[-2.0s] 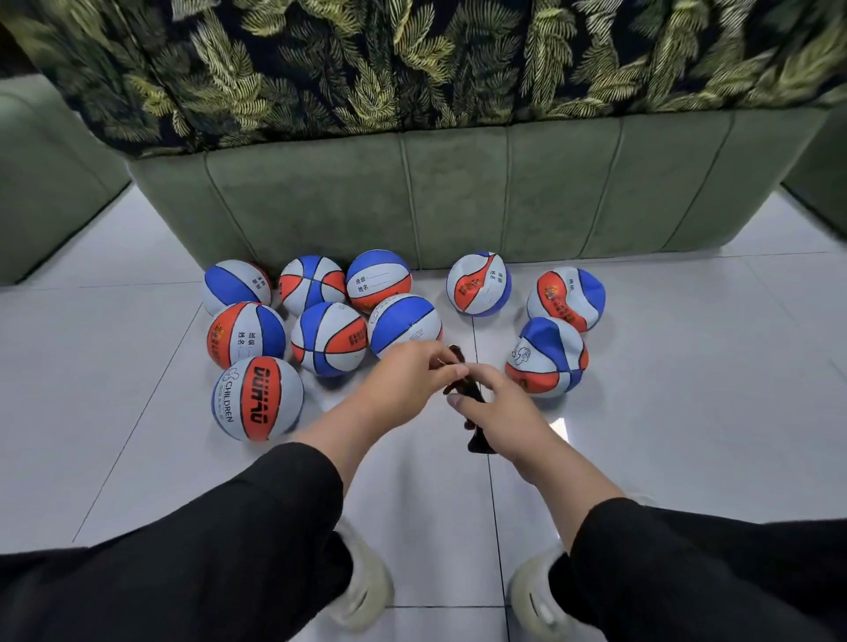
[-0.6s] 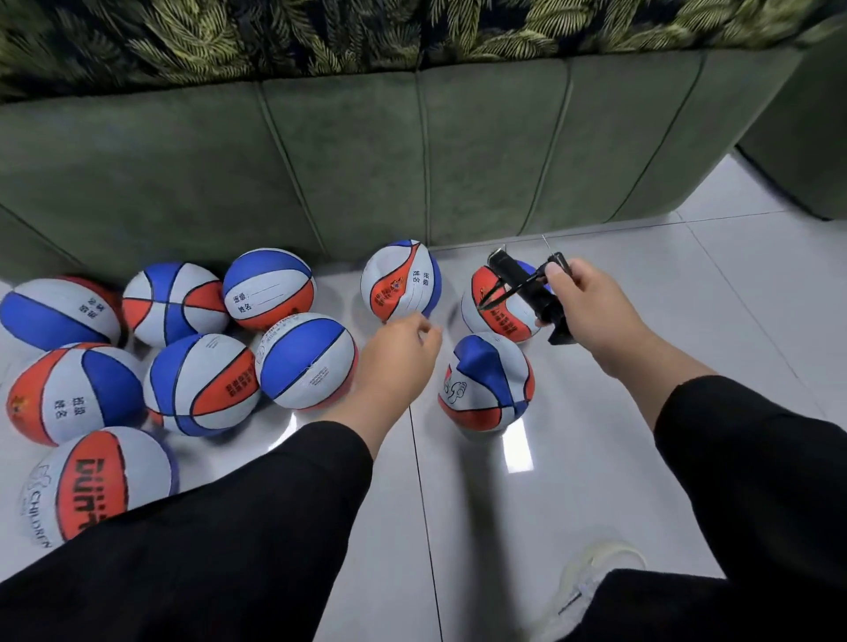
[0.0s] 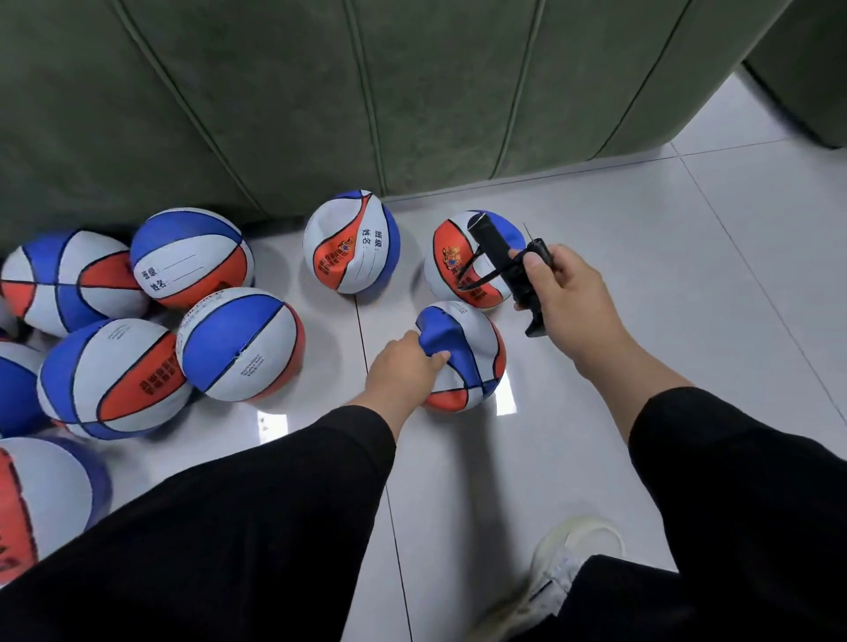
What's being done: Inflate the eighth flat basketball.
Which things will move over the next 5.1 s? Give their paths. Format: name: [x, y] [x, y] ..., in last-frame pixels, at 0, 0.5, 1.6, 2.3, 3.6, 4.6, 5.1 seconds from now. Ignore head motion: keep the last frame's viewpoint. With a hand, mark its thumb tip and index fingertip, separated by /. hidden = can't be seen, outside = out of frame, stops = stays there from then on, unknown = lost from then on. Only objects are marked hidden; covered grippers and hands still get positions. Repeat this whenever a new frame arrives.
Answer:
red, white and blue basketball: [458, 356] [393, 353] [135, 290] [125, 315] outside outside outside
black hand pump with hose: [510, 267] [462, 251] [274, 177] [277, 186] [251, 168] [256, 216] [237, 250]
left hand: [443, 351]/[420, 351] [370, 348]/[362, 350] [111, 216]/[116, 217] [125, 191]/[74, 229] [94, 194]/outside [106, 236]/outside [139, 260]/[28, 248]
right hand: [531, 257]/[523, 271] [467, 240]/[465, 252] [242, 132]/[301, 178] [245, 141]/[283, 182] [215, 133]/[277, 168] [213, 189]/[288, 193] [211, 230]/[272, 235]

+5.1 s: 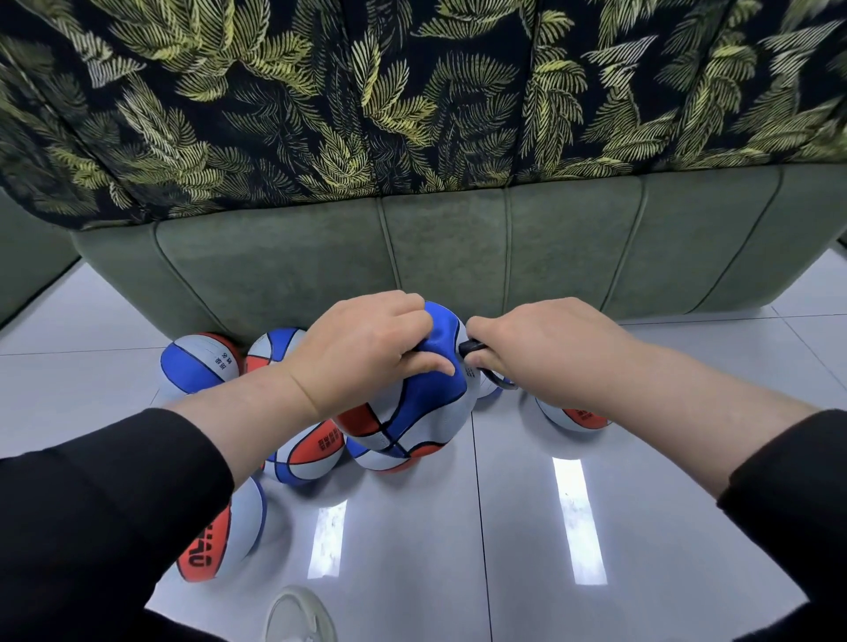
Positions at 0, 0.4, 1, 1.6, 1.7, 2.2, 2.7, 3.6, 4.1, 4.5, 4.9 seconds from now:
red, white and blue basketball: [413, 383] [414, 397] [345, 457] [363, 565] [361, 571] [323, 576] [282, 565] outside stops
black hand pump with hose: [483, 355] [480, 361] [502, 333] [507, 486] [502, 496] [456, 524] [397, 512] [372, 517] [357, 520] [365, 522] [342, 513]
left hand: [450, 354]/[396, 343] [456, 364]/[403, 351] [382, 363]/[336, 379] [362, 481]/[347, 501] [355, 498]/[342, 505] [321, 521]/[311, 520] [278, 533]/[278, 518] [379, 487]/[372, 481] [356, 480]/[354, 486] [374, 504]/[377, 508] [335, 479]/[334, 485]
right hand: [470, 344]/[505, 349] [466, 355]/[492, 360] [508, 345]/[496, 325] [489, 507]/[493, 502] [485, 515]/[487, 510] [449, 569]/[446, 567] [392, 554]/[388, 548] [430, 542]/[401, 575] [443, 544]/[423, 584] [445, 529]/[419, 567] [438, 530]/[414, 561]

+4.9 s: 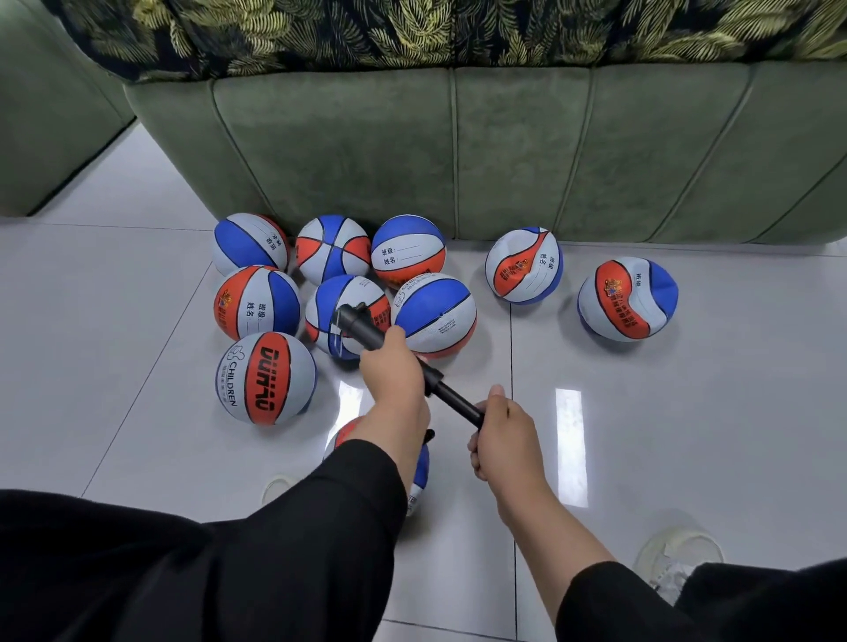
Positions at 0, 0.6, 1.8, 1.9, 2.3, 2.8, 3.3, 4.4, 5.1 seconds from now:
left hand: [401, 335]/[399, 341] [396, 329]/[396, 336] [421, 346]/[418, 349] [411, 340]/[410, 344] [421, 350]/[420, 352] [392, 334]/[392, 338] [401, 333]/[402, 339] [417, 341]/[412, 343] [415, 345]/[415, 347]
right hand: [498, 382]/[471, 408] [491, 369]/[468, 392] [484, 372]/[464, 394] [492, 377]/[469, 394] [487, 368]/[470, 390] [494, 372]/[473, 390] [491, 367]/[472, 389] [482, 363]/[462, 390] [485, 365]/[466, 385]

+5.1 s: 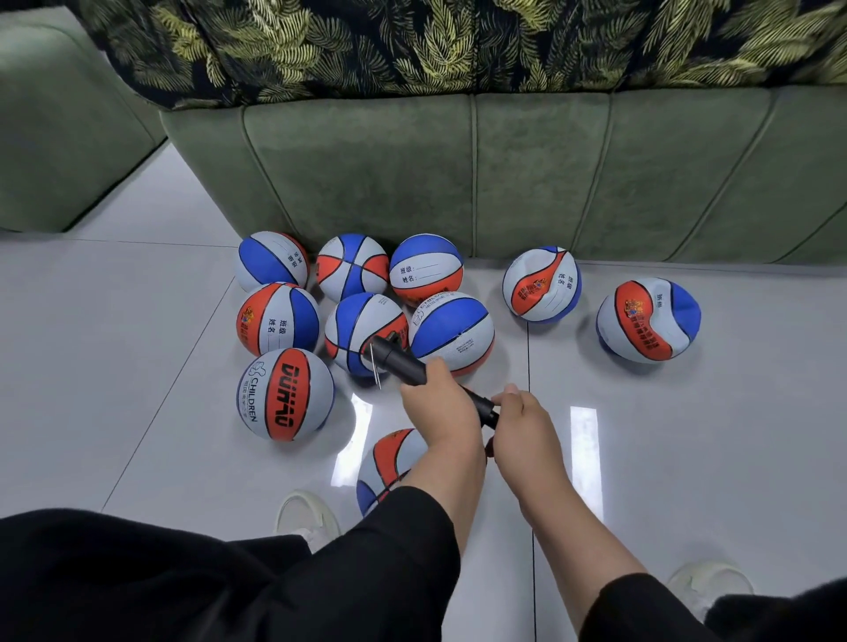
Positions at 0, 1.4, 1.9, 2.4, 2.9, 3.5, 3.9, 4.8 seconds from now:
left hand: [437, 366]/[436, 369] [440, 369]/[440, 369] [420, 356]/[420, 358] [434, 360]/[431, 361] [441, 374]/[439, 376] [430, 366]/[430, 369] [424, 354]/[424, 358] [409, 354]/[409, 357]
right hand: [507, 388]/[487, 408] [519, 386]/[498, 404] [527, 391]/[506, 408] [504, 386]/[482, 406] [513, 393]/[491, 411] [513, 388]/[494, 408] [510, 387]/[493, 405] [522, 392]/[501, 411]

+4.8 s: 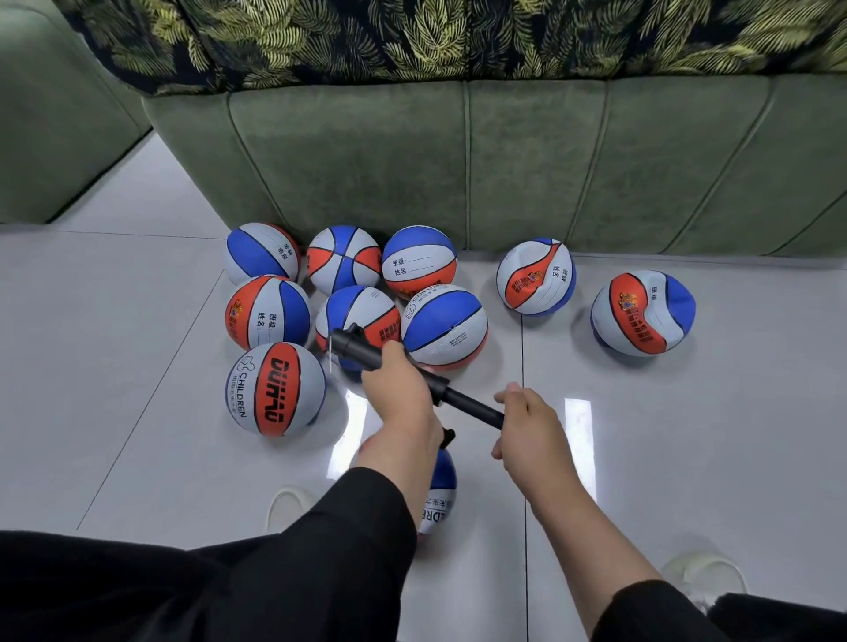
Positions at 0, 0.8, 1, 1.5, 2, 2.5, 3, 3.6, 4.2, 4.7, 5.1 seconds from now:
left hand: [399, 348]/[400, 351] [406, 350]/[406, 352] [428, 352]/[425, 352] [395, 350]/[397, 355] [408, 345]/[408, 348] [429, 355]/[432, 358] [398, 350]/[399, 354] [383, 347]/[383, 351] [412, 344]/[411, 348] [426, 356]/[425, 357] [387, 340]/[387, 344]
right hand: [513, 387]/[493, 406] [506, 379]/[485, 390] [500, 370]/[482, 390] [506, 383]/[485, 402] [502, 372]/[484, 396] [503, 377]/[483, 396] [505, 377]/[486, 395] [508, 381]/[491, 398] [498, 370]/[482, 396] [498, 377]/[481, 400] [515, 379]/[497, 397]

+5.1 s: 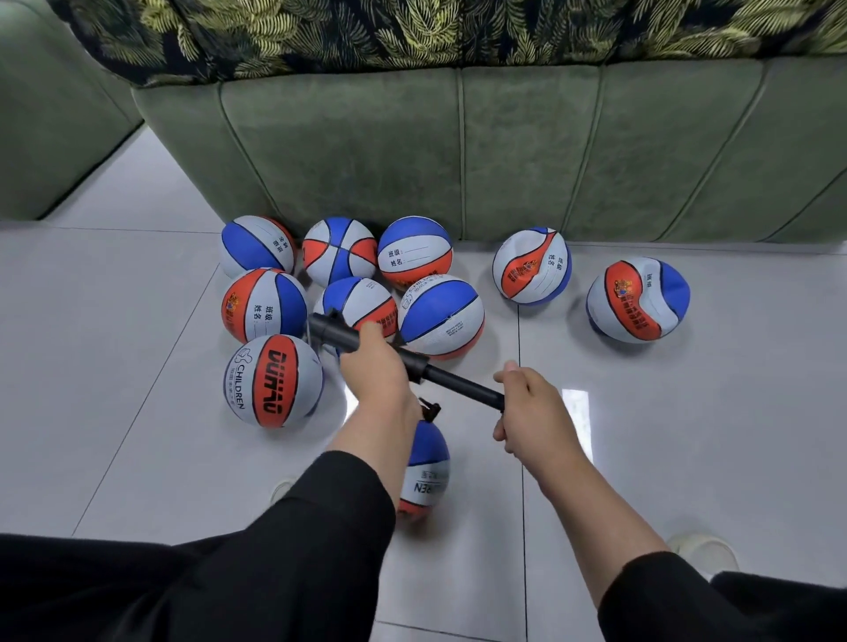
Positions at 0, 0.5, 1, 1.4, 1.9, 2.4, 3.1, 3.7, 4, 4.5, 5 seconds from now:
black hand pump with hose: [402, 361] [403, 366] [416, 366] [418, 363] [416, 365] [418, 358] [408, 354] [419, 354] [410, 362] [414, 353] [394, 357]
left hand: [384, 329]/[385, 332] [410, 347]/[411, 351] [401, 336]/[400, 338] [427, 346]/[425, 349] [410, 339]/[410, 341] [413, 334]/[413, 339] [402, 329]/[403, 333] [424, 338]/[421, 338] [396, 332]/[395, 335] [421, 340]/[421, 339] [363, 324]/[368, 328]
right hand: [512, 364]/[494, 383] [477, 357]/[463, 386] [516, 377]/[495, 392] [493, 358]/[476, 386] [509, 371]/[490, 393] [501, 366]/[481, 380] [494, 357]/[474, 375] [497, 357]/[479, 372] [513, 364]/[495, 389] [491, 350]/[475, 375] [518, 365]/[501, 383]

